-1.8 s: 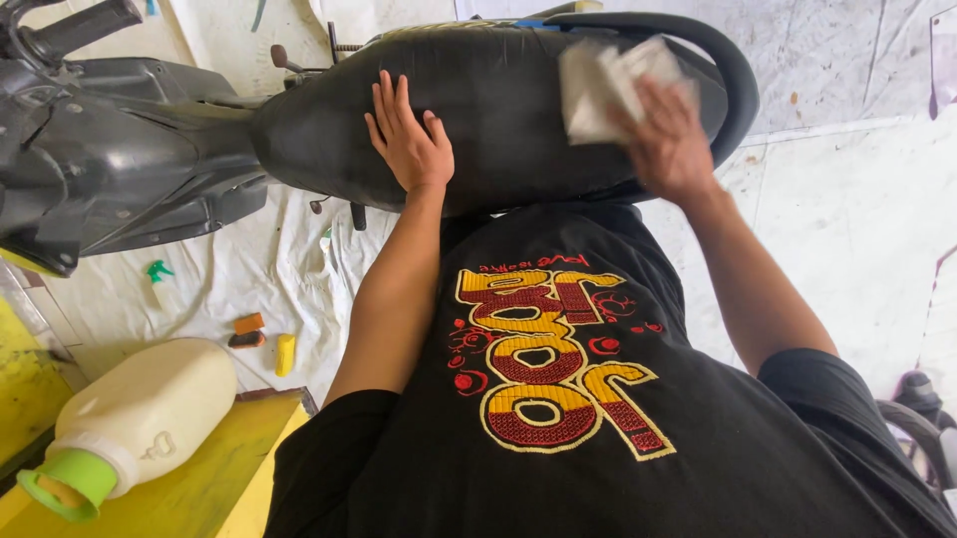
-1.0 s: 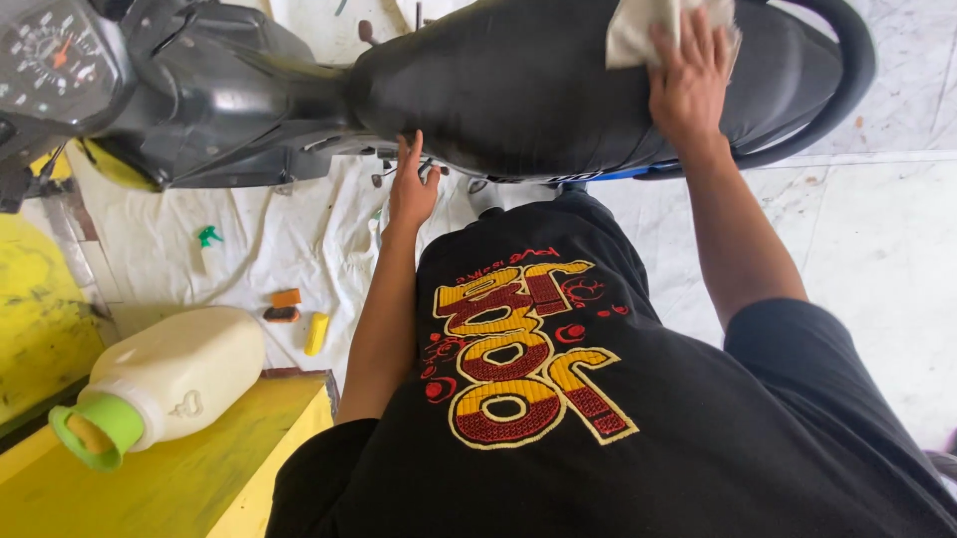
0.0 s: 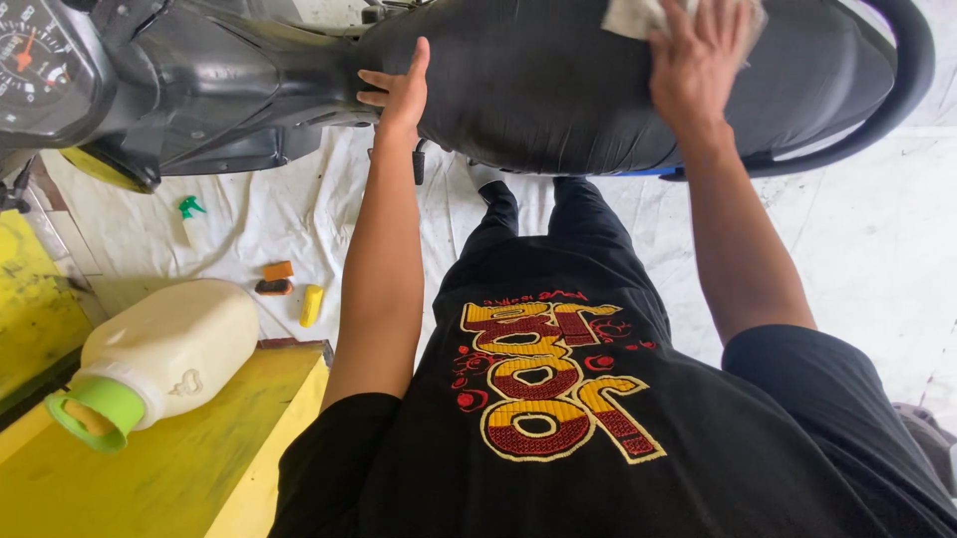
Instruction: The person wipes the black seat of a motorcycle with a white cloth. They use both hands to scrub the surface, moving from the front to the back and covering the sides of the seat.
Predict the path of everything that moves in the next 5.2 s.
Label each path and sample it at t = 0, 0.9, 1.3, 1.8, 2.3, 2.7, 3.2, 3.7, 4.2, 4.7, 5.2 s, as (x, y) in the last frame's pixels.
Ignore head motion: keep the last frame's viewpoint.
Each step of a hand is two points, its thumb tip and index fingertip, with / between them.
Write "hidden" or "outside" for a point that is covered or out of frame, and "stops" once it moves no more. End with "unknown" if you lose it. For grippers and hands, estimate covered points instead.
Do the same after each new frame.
white cloth: (680, 18) (461, 17) outside (478, 137) (730, 75) (528, 133) (653, 33) (437, 54) outside outside (413, 9)
left hand: (425, 43)/(364, 75) (420, 65)/(351, 90) (405, 62)/(345, 94) (412, 54)/(362, 64) (401, 41)/(351, 62) (406, 38)/(340, 66) (422, 51)/(359, 85) (397, 49)/(336, 80) (400, 52)/(356, 62) (385, 37)/(330, 68) (390, 46)/(328, 71)
right hand: (659, 32)/outside (459, 46)/(448, 16) (590, 36)/outside (489, 184)/(466, 161) (671, 57)/(674, 41) (532, 170)/(510, 142) (622, 49)/(627, 3) (438, 124)/(415, 91) outside (501, 58)/(465, 20) (405, 42)/(389, 18)

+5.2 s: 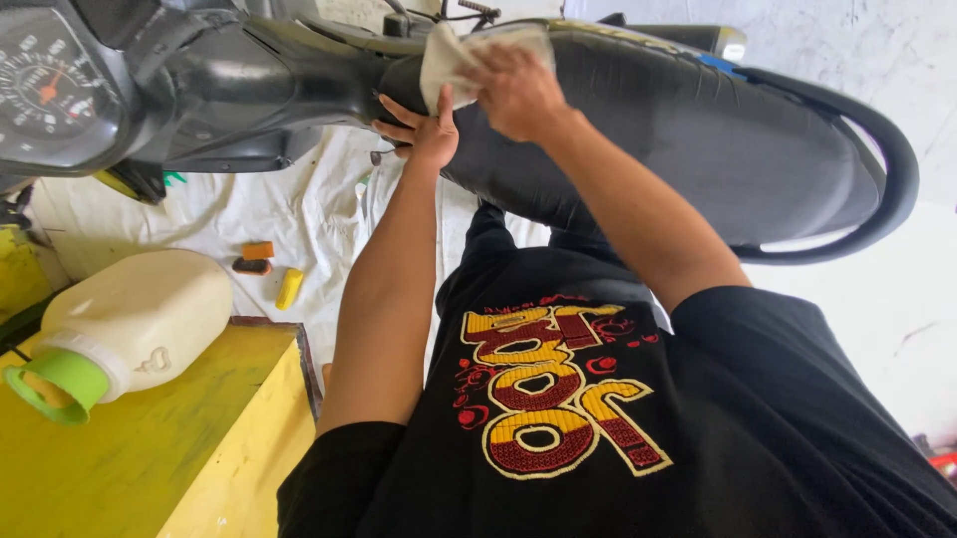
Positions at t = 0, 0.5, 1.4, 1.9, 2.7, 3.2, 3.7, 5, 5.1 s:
white cloth: (481, 64) (633, 60) (706, 134) (646, 75) (481, 52) (477, 94) (617, 185) (568, 71) (554, 67)
left hand: (447, 86)/(379, 97) (450, 80)/(384, 97) (405, 56)/(374, 75) (385, 73)/(387, 77) (388, 85)/(387, 84) (385, 75)/(386, 73) (390, 70)/(390, 70) (379, 83)/(380, 78) (380, 84)/(382, 79)
right hand: (469, 93)/(456, 67) (590, 65)/(599, 40) (701, 162)/(698, 179) (602, 92)/(617, 62) (454, 73)/(457, 48) (459, 151)/(444, 110) (594, 209)/(614, 175) (531, 69)/(534, 29) (519, 61)/(519, 29)

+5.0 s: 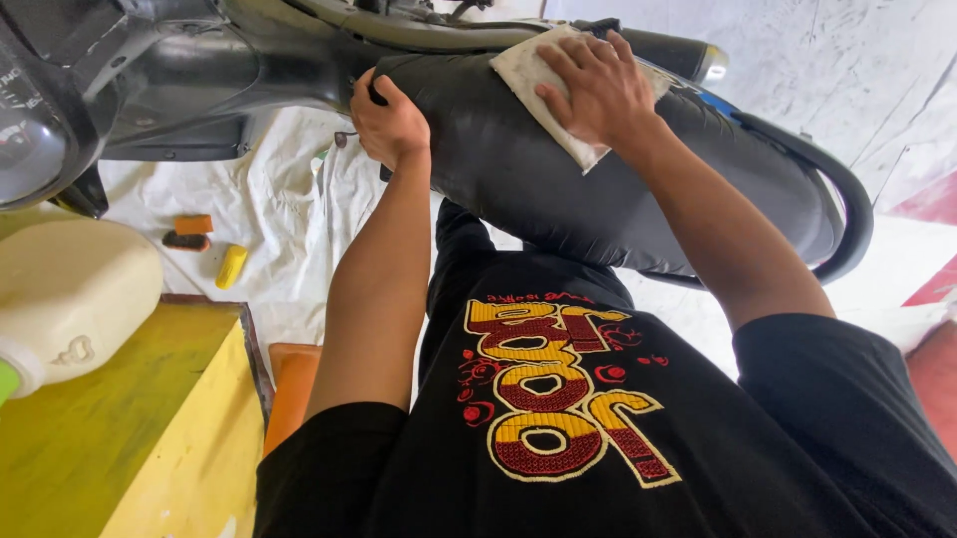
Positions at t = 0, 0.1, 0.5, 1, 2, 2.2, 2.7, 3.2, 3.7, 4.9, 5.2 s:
white cloth: (576, 93) (561, 86) (530, 75) (522, 128) (671, 187) (654, 156) (575, 116) (520, 123) (567, 188) (808, 207) (731, 160)
left hand: (376, 78)/(374, 70) (377, 79)/(377, 72) (378, 79)/(377, 72) (384, 70)/(382, 67) (374, 65)/(379, 64) (369, 66)/(372, 65) (369, 70)/(365, 67) (390, 53)/(369, 59) (379, 51)/(369, 42) (574, 196)/(540, 140) (581, 203)/(542, 149)
right hand: (541, 86)/(545, 44) (529, 76)/(528, 41) (503, 58)/(500, 40) (475, 126)/(489, 76) (638, 182)/(687, 154) (602, 154)/(661, 109) (528, 117)/(543, 63) (476, 107)/(487, 85) (559, 220)/(543, 186) (780, 204)/(800, 163) (706, 160)/(708, 121)

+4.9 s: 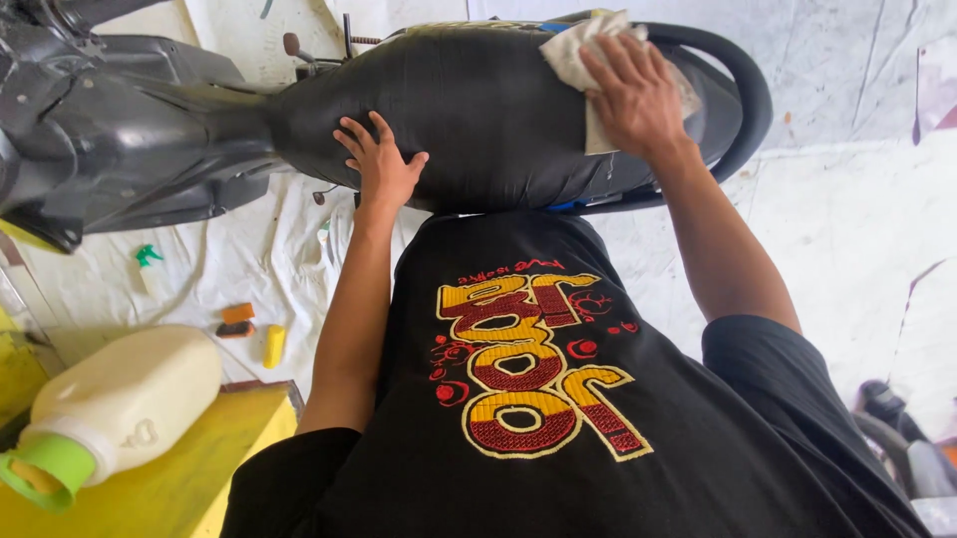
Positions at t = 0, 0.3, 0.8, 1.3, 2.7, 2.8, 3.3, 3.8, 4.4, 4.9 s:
white cloth: (616, 82) (529, 66) (488, 80) (640, 74) (493, 80) (465, 60) (429, 53) (425, 43) (613, 24) (611, 26)
left hand: (424, 156)/(370, 113) (435, 161)/(374, 121) (432, 169)/(368, 126) (430, 155)/(367, 107) (459, 42)/(444, 31) (420, 34)/(405, 27) (456, 69)/(433, 19) (463, 61)/(430, 2) (641, 78)/(675, 26) (668, 28)/(664, 7)
right hand: (589, 89)/(586, 43) (504, 74)/(488, 36) (468, 83)/(454, 59) (632, 89)/(624, 48) (569, 147)/(628, 129) (579, 145)/(631, 126) (615, 114)/(672, 81) (705, 72)/(729, 77) (687, 70)/(683, 80) (683, 67)/(677, 71)

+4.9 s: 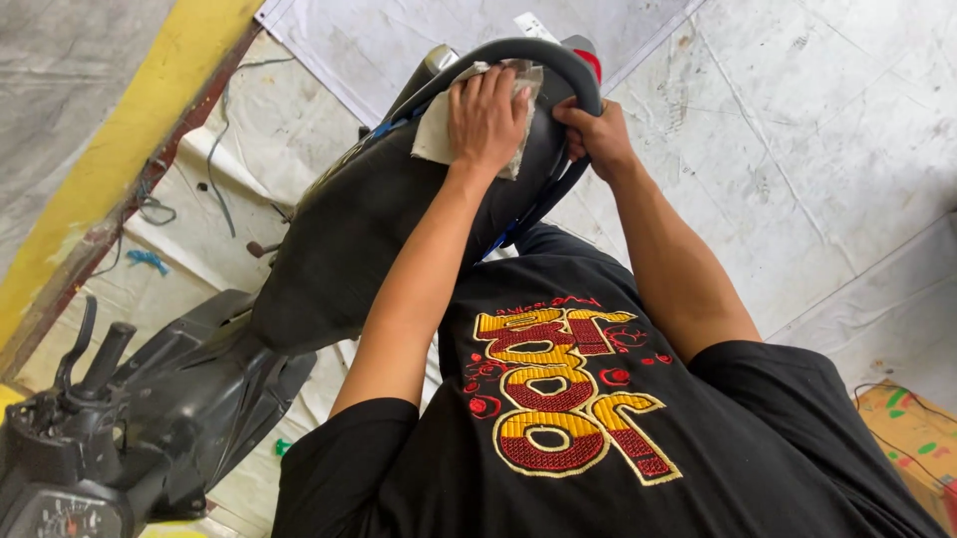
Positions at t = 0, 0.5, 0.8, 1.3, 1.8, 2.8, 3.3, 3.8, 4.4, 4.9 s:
white cloth: (478, 123) (423, 161) (364, 258) (361, 286) (401, 213) (415, 233) (482, 185) (437, 229) (536, 184) (449, 233)
left hand: (525, 90)/(510, 72) (463, 155)/(436, 114) (387, 245)/(350, 220) (377, 260)/(335, 240) (430, 187)/(402, 149) (460, 240)/(445, 193) (525, 167)/(485, 124) (489, 213)/(451, 173) (591, 173)/(561, 134) (460, 194)/(415, 195)
right hand: (562, 109)/(560, 113) (593, 91)/(594, 95) (613, 83)/(616, 87) (629, 76)/(640, 83) (631, 86)/(642, 93) (624, 85)/(637, 86) (621, 91)/(634, 100) (619, 108)/(622, 107) (649, 97)/(644, 106) (634, 74)/(635, 85)

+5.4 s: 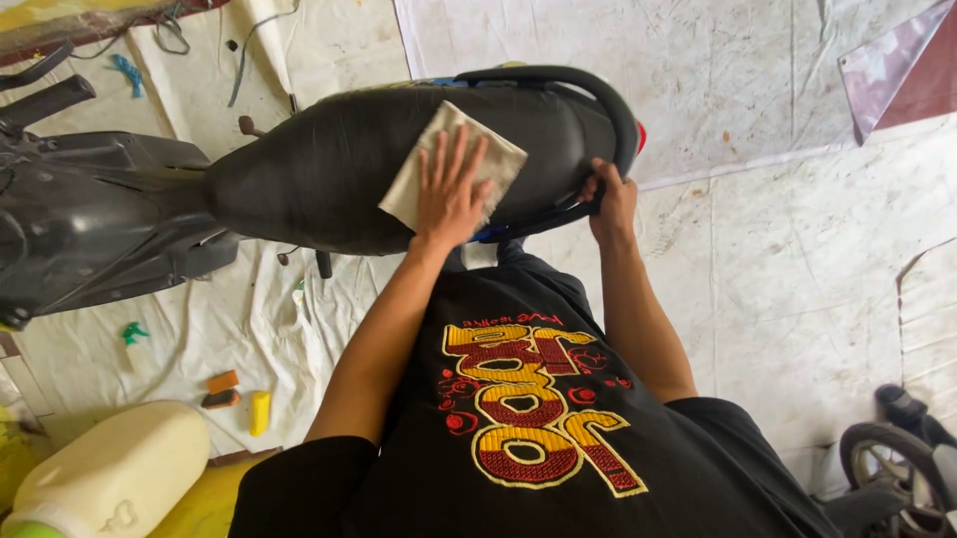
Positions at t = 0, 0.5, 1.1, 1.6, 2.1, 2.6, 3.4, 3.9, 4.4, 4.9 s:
white cloth: (453, 170) (308, 151) (404, 114) (369, 125) (385, 120) (382, 130) (356, 116) (333, 118) (365, 95) (434, 128)
left hand: (495, 185)/(487, 142) (334, 136)/(303, 102) (449, 100)/(438, 68) (406, 152)/(403, 103) (423, 137)/(411, 87) (405, 130)/(385, 78) (382, 106)/(322, 69) (351, 84)/(329, 58) (408, 76)/(389, 45) (469, 162)/(481, 120)
right hand: (600, 159)/(590, 165) (600, 138)/(597, 150) (573, 136)/(568, 147) (567, 131)/(563, 144) (572, 122)/(568, 134) (576, 124)/(572, 133) (562, 128)/(558, 140) (562, 128)/(558, 141) (568, 122)/(566, 130) (569, 125)/(566, 133)

